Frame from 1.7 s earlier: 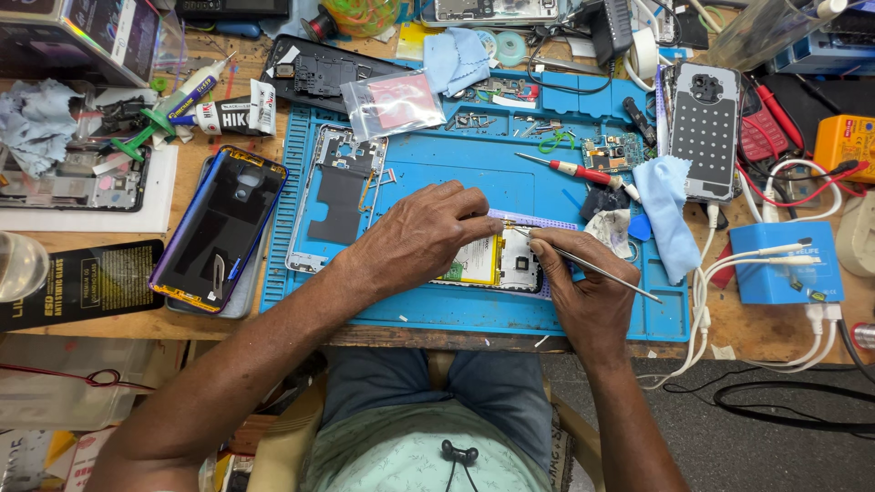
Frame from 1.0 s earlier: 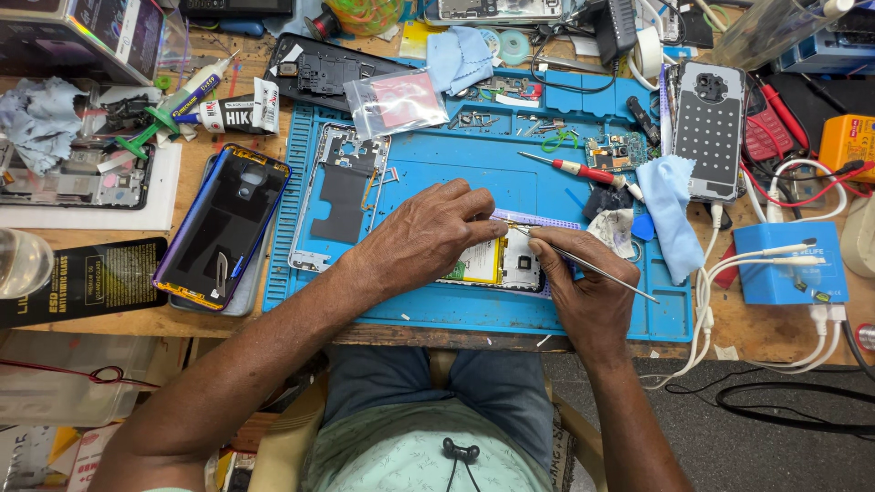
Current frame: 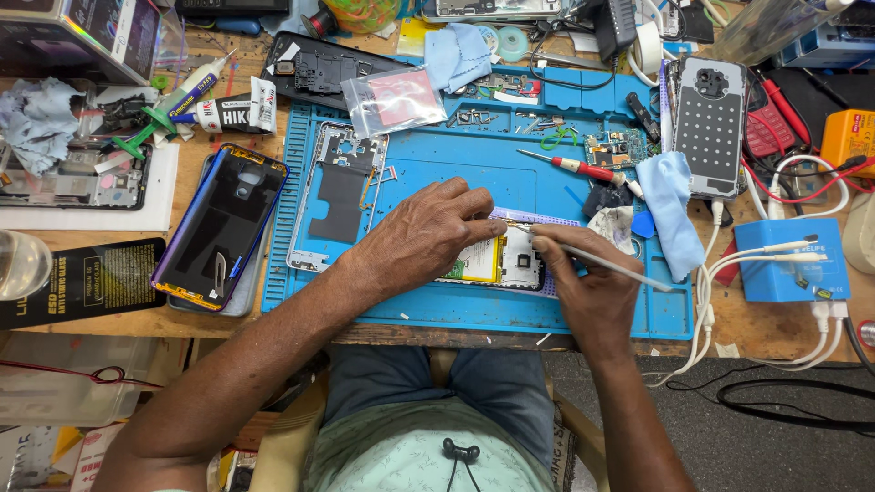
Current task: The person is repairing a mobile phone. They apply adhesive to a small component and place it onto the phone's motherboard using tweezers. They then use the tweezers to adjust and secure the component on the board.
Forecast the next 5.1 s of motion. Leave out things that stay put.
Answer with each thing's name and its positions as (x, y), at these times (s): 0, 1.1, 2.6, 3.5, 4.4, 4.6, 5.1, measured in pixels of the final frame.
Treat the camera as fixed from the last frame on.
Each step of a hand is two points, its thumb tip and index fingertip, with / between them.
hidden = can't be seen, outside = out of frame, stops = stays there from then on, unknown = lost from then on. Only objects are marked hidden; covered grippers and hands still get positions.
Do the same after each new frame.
left hand: (471, 241)/(506, 226) (474, 235)/(500, 228) (510, 219)/(500, 213) stops

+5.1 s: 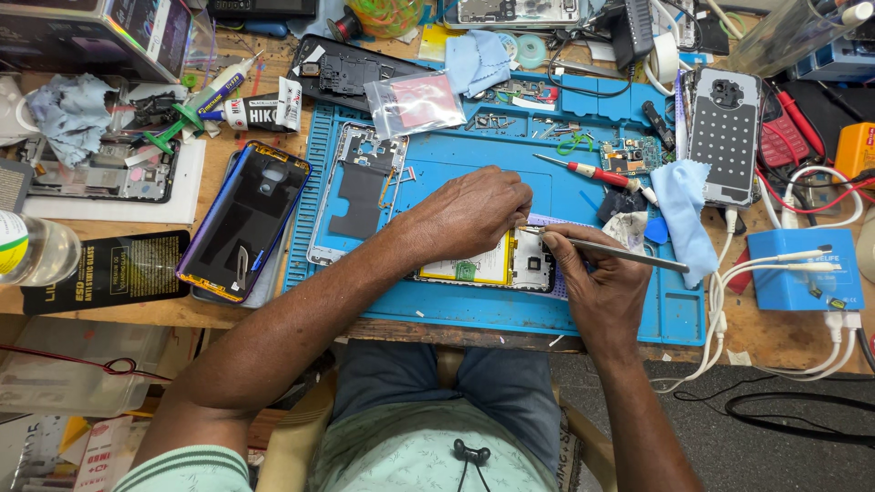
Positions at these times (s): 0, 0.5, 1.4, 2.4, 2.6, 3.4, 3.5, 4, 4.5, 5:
left hand: (523, 222)/(516, 217) (525, 220)/(517, 216) (521, 220)/(515, 217) (524, 218)/(521, 211) (491, 228)/(511, 220) (486, 241)/(523, 224) stops

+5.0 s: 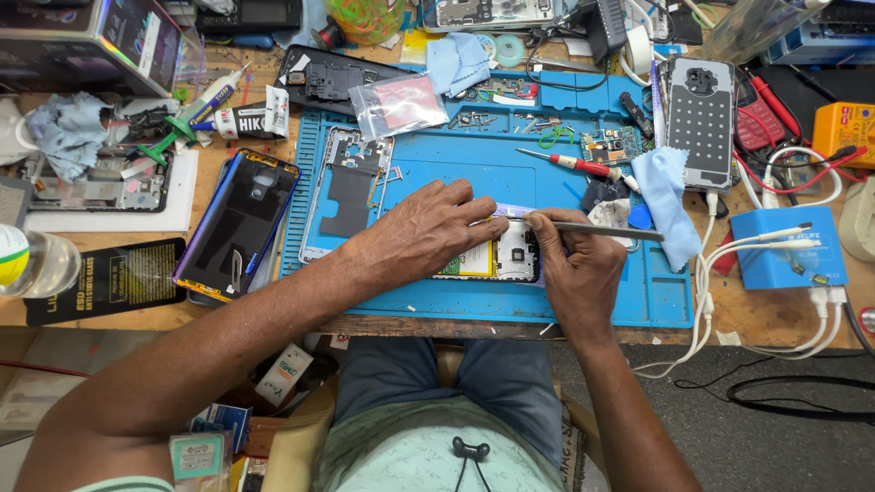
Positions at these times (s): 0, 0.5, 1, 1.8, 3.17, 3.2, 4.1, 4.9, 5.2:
metal tweezers: (589, 228) (585, 229) (585, 230) (588, 229) (694, 267) (690, 270) hidden (700, 289) (700, 289)
opened phone with yellow-edged battery: (470, 256) (470, 256) (470, 256) (470, 256) (472, 246) (472, 246) (475, 298) (506, 283) (506, 283)
left hand: (470, 238)/(502, 220) (464, 239)/(504, 218) (463, 240)/(506, 218) (457, 237)/(504, 215) (462, 285)/(480, 213) (459, 292)/(476, 213) (437, 299)/(460, 249) (439, 357)/(421, 346) (435, 352)/(412, 350)
right hand: (533, 217)/(534, 214) (528, 217)/(531, 216) (528, 219)/(531, 216) (529, 219)/(532, 216) (670, 290)/(708, 245) (673, 289)/(715, 245) (652, 219)/(652, 197) (392, 156)/(388, 143) (385, 92)/(373, 70)

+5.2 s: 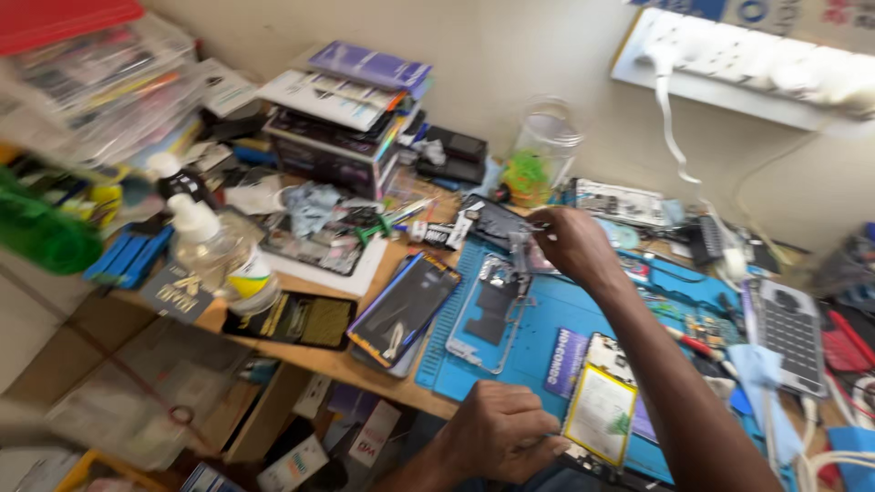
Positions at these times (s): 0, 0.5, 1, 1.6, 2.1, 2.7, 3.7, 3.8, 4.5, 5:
small phone motherboard: (707, 324) (707, 324) (707, 324) (731, 325) (746, 305) (653, 320) (648, 331) (642, 328) (619, 360) (612, 359)
left hand: (563, 444)/(540, 437) (543, 437)/(535, 428) (545, 431)/(540, 428) (559, 422)/(553, 420) (602, 357)/(600, 347) (633, 330)/(633, 301) (608, 321)/(602, 313) (594, 322)/(586, 315) (581, 353)/(568, 347) (582, 354)/(565, 350)
right hand: (536, 237)/(530, 222) (859, 321)/(842, 307) (820, 365)/(871, 355) (743, 349)/(733, 317) (771, 327)/(771, 317) (674, 337)/(674, 320) (671, 349)/(668, 331) (671, 344)/(661, 331) (649, 359)/(637, 347) (641, 361)/(629, 349)

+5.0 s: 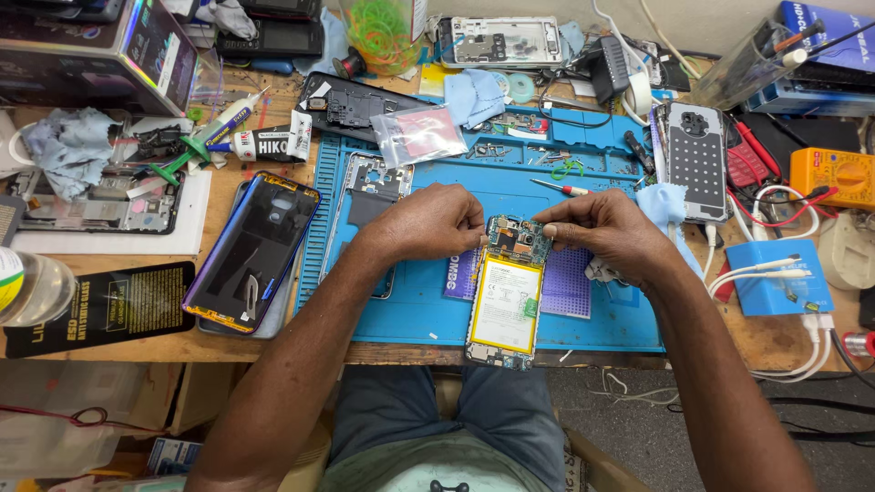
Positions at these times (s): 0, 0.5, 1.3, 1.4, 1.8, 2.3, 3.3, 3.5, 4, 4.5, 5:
metal tweezers: (706, 305) (706, 305) (706, 305) (706, 305) (706, 305) (706, 305) (702, 245) (715, 215) (696, 224) (681, 229) (692, 220)
opened phone with yellow-edged battery: (507, 294) (507, 294) (507, 294) (507, 294) (513, 298) (508, 290) (530, 276) stops
small phone motherboard: (518, 239) (518, 239) (518, 245) (518, 245) (524, 243) (528, 237) (542, 219) stops
left hand: (483, 243)/(467, 242) (484, 238)/(476, 236) (500, 229)/(477, 226) (498, 225)/(490, 216) (501, 225)/(497, 219) (526, 210)/(536, 215) (533, 212)/(553, 193) (531, 208)/(552, 192) (529, 204)/(551, 192) (515, 205)/(549, 193) (517, 204)/(550, 193)
right hand: (548, 234)/(536, 222) (544, 237)/(532, 223) (568, 239)/(560, 219) (578, 249)/(574, 219) (487, 379)/(551, 310) (509, 376)/(562, 319) (673, 239)/(685, 230) (642, 209)/(648, 203) (619, 213)/(624, 205) (614, 217)/(623, 206) (620, 212)/(633, 197)

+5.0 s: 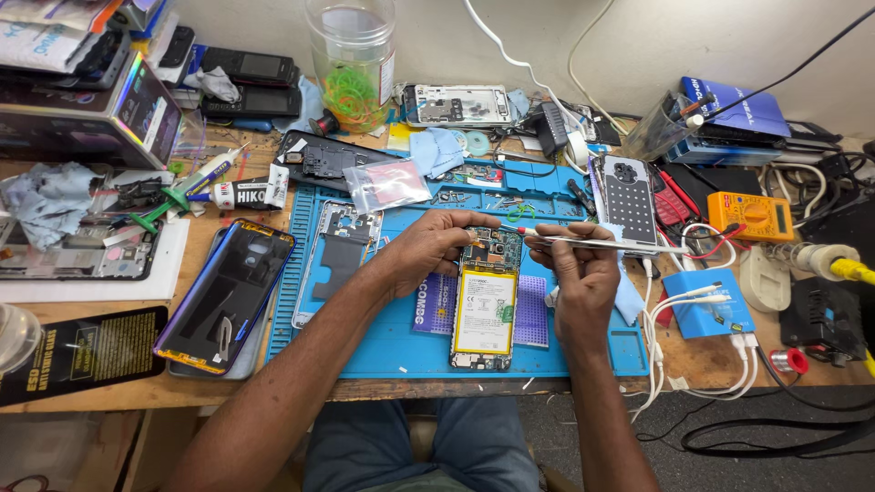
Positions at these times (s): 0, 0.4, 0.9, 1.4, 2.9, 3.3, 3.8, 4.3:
metal tweezers: (615, 245) (606, 240) (614, 242) (575, 262) (495, 293) (471, 300) (489, 303) (557, 229)
right hand: (560, 242)/(570, 228) (568, 239)/(577, 222) (585, 238)/(592, 222) (537, 262)/(537, 254) (500, 292)/(496, 262) (484, 292)/(482, 263) (500, 295)/(498, 273) (521, 251)/(523, 243)

